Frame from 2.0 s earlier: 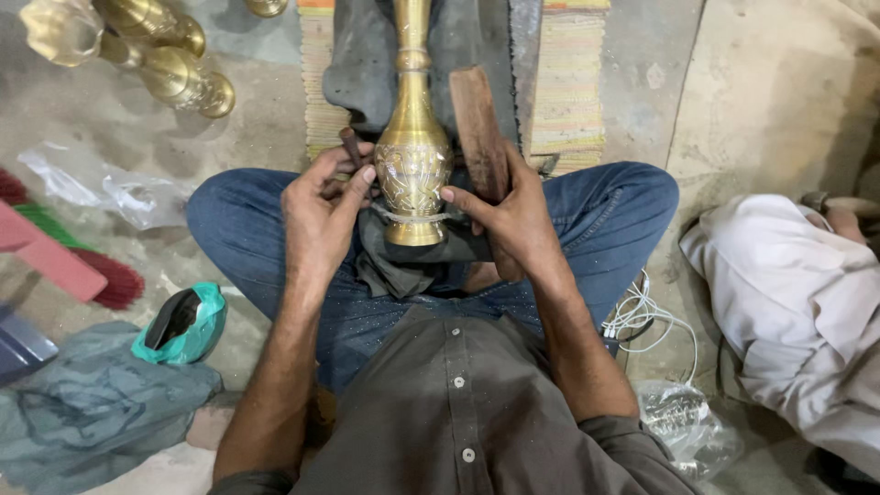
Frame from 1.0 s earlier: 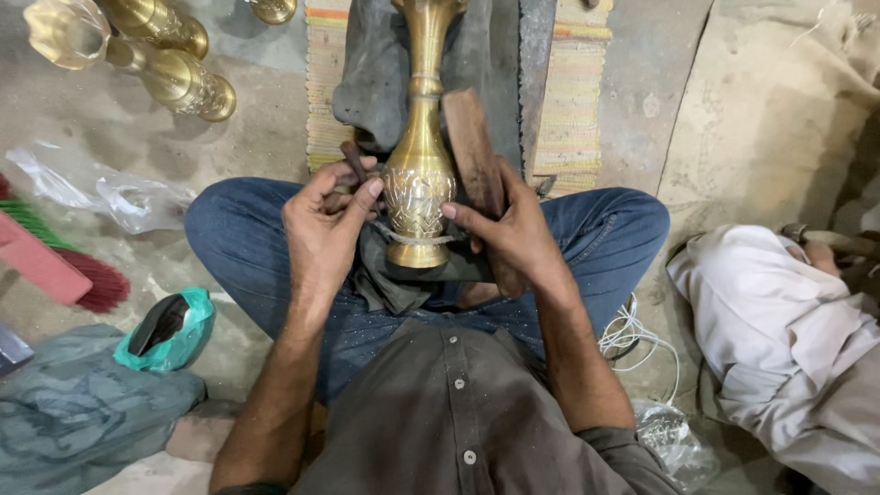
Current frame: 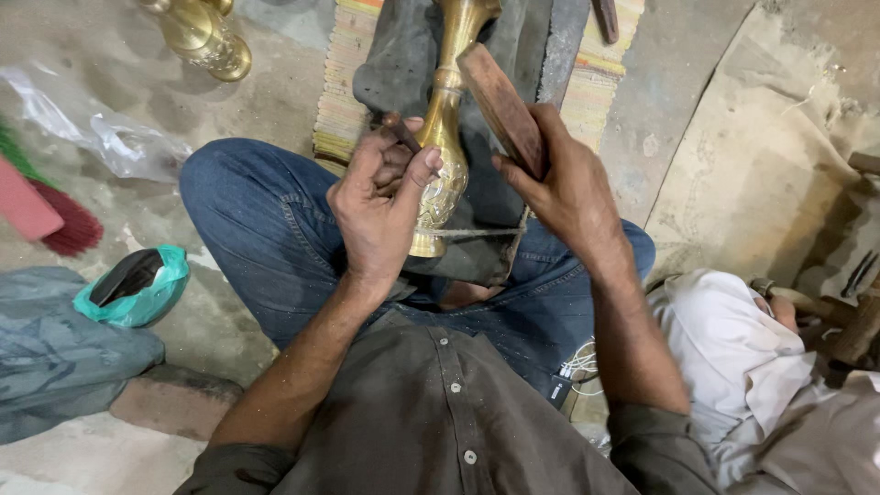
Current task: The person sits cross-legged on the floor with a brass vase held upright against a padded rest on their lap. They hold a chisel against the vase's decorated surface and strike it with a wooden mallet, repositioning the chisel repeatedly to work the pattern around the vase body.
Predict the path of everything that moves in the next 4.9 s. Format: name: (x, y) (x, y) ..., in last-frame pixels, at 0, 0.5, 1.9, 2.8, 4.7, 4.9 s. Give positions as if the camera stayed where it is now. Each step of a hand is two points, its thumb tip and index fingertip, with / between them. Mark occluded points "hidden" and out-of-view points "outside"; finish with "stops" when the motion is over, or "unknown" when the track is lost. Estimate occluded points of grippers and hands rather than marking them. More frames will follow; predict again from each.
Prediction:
small dark metal chisel: (407, 138) (408, 148) (399, 152) (379, 143) (388, 147) (388, 148)
wooden stick mallet: (520, 135) (507, 129) (536, 84) (489, 62) (427, 52) (428, 50)
left hand: (433, 155)/(414, 124) (434, 160)/(413, 130) (424, 161)/(403, 140) (405, 151)/(387, 149) (411, 154)/(390, 141) (411, 156)/(391, 143)
right hand: (496, 165)/(522, 117) (484, 155)/(494, 95) (542, 102)/(526, 58) (487, 71)/(469, 39) (440, 36)/(413, 11) (442, 22)/(419, 11)

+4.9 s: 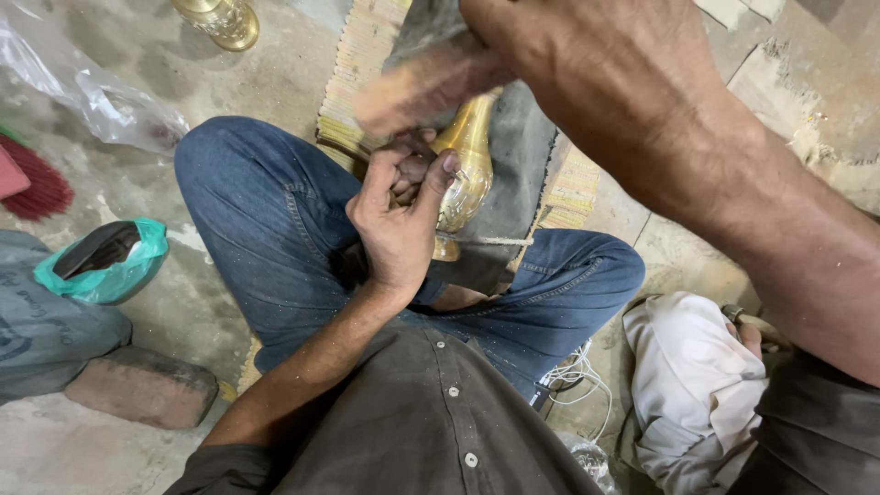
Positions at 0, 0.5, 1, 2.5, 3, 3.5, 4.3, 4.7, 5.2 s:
wooden stick mallet: (498, 55) (504, 49) (505, 56) (505, 46) (508, 36) (519, 68) (518, 72) (525, 62) (527, 86)
right hand: (518, 27)/(497, 13) (486, 59)/(491, 17) (515, 53)/(511, 19) (528, 59)/(532, 32) (521, 65)/(522, 43) (523, 49)/(523, 19) (525, 70)/(524, 39) (525, 71)/(525, 38) (531, 65)/(528, 37)

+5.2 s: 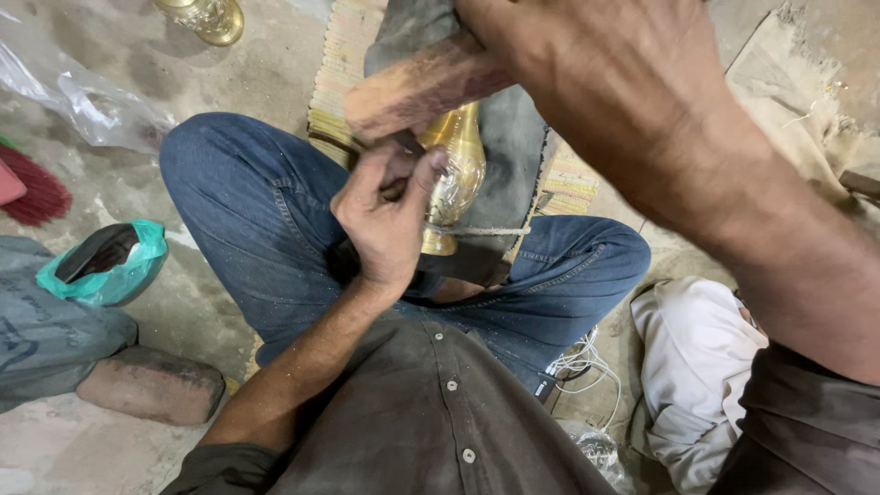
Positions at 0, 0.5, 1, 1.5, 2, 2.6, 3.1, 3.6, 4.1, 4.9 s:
wooden stick mallet: (495, 62) (519, 51) (522, 43) (517, 37) (536, 65) (524, 43) (522, 50) (545, 71) (541, 77) (539, 69)
left hand: (435, 159)/(412, 136) (425, 152)/(407, 140) (436, 156)/(413, 143) (432, 151)/(414, 133) (435, 154)/(418, 147) (439, 157)/(415, 141) (438, 158)/(418, 136) (445, 162)/(424, 155) (445, 159)/(427, 140) (448, 164)/(431, 156)
right hand: (498, 39)/(492, 7) (506, 37)/(500, 11) (529, 48)/(516, 14) (518, 48)/(517, 11) (523, 50)/(525, 22) (540, 48)/(530, 23) (528, 55)/(523, 20) (544, 45)/(547, 34) (534, 66)/(536, 31) (564, 70)/(558, 37)

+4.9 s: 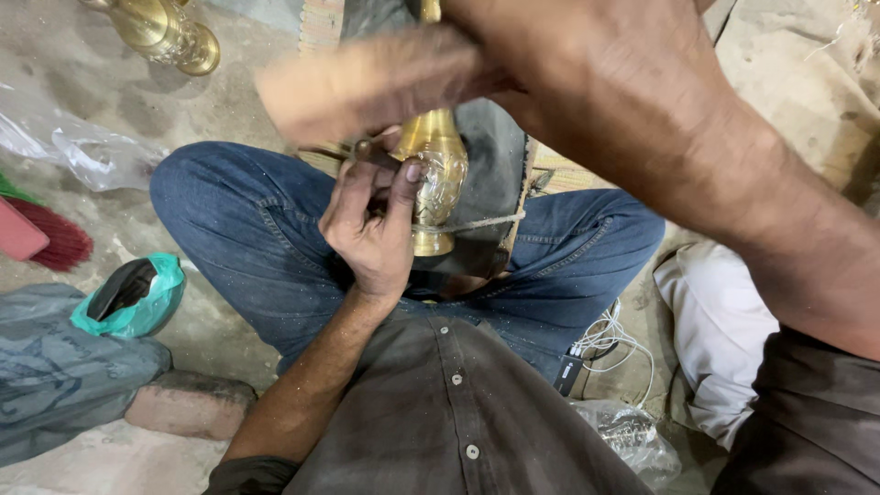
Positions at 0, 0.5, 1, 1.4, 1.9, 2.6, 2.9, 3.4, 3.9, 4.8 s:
small dark metal chisel: (384, 158) (392, 163) (398, 168) (394, 167) (397, 168) (401, 168) (402, 168) (406, 174) hidden hidden
wooden stick mallet: (474, 62) (482, 63) (498, 82) (510, 70) (513, 83) (520, 92) (515, 79) (519, 79) (527, 91) (525, 91)
left hand: (417, 166)/(398, 161) (424, 173)/(402, 157) (422, 173)/(401, 164) (424, 173)/(402, 156) (430, 175)/(409, 167) stops
right hand: (502, 59)/(486, 25) (511, 65)/(499, 28) (501, 68)/(499, 35) (524, 58)/(509, 24) (522, 57)/(517, 45) (536, 65)/(525, 46) (515, 76)/(506, 39) (535, 79)/(526, 47) (545, 79)/(535, 64) (537, 90)/(531, 61)

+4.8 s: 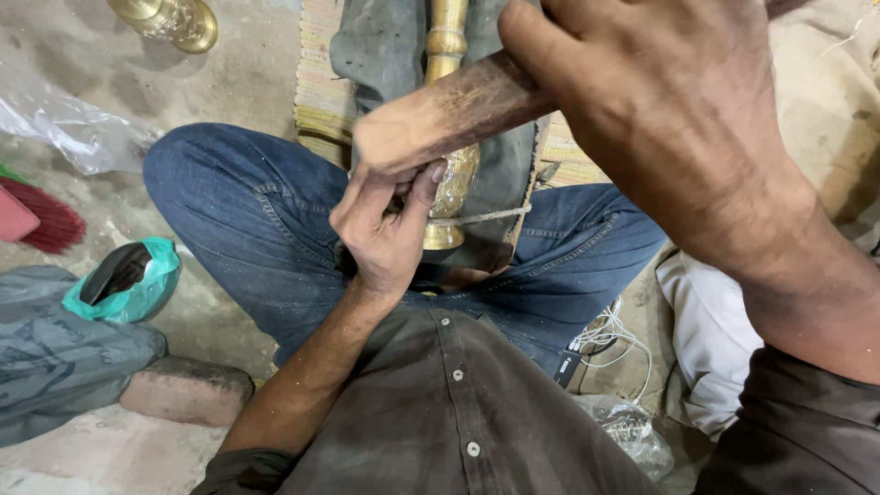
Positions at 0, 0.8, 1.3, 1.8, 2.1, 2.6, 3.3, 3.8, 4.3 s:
small dark metal chisel: hidden hidden hidden (411, 163) (408, 154) (403, 137) (459, 118) (453, 118) (446, 138)
wooden stick mallet: (543, 77) (543, 83) (552, 88) (546, 81) (605, 89) (608, 108) (639, 78) (625, 71) (641, 92)
left hand: (436, 168)/(415, 158) (437, 174)/(416, 162) (439, 175)/(418, 157) (438, 173)/(418, 157) (438, 177)/(420, 157) (443, 157)/(420, 134) (469, 149)/(454, 104) (467, 149)/(451, 107) (460, 152)/(447, 114)
right hand: (556, 76)/(552, 44) (550, 79)/(561, 57) (565, 78)/(563, 62) (574, 69)/(569, 61) (574, 85)/(575, 74) (601, 96)/(619, 75) (620, 77)/(640, 61) (612, 84)/(637, 54) (610, 86)/(635, 66)

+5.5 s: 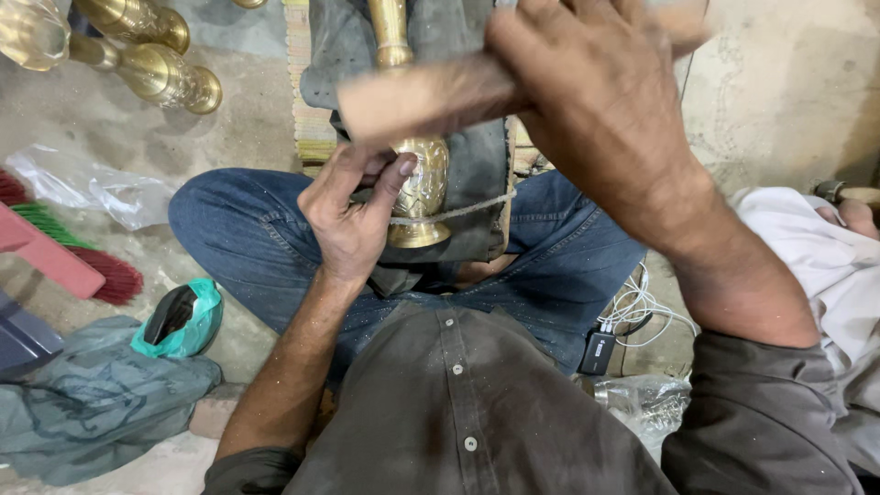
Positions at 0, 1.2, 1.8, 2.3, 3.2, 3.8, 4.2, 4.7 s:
small dark metal chisel: (389, 155) (382, 159) (388, 164) (394, 137) (406, 84) (411, 84) (413, 87) (333, 72)
wooden stick mallet: (523, 77) (500, 84) (498, 90) (525, 85) (529, 9) outside (515, 3) (493, 104)
left hand: (408, 163)/(390, 151) (407, 171)/(389, 152) (411, 175)/(390, 148) (409, 173)/(388, 153) (423, 116)/(404, 75) (423, 116)/(402, 81) (427, 117)/(404, 82) (360, 82)/(351, 53)
right hand: (520, 82)/(520, 55) (501, 82)/(496, 53) (501, 87)/(497, 56) (503, 94)/(500, 60) (516, 27)/outside (505, 44)/outside (505, 45)/outside (457, 139)/(482, 84)

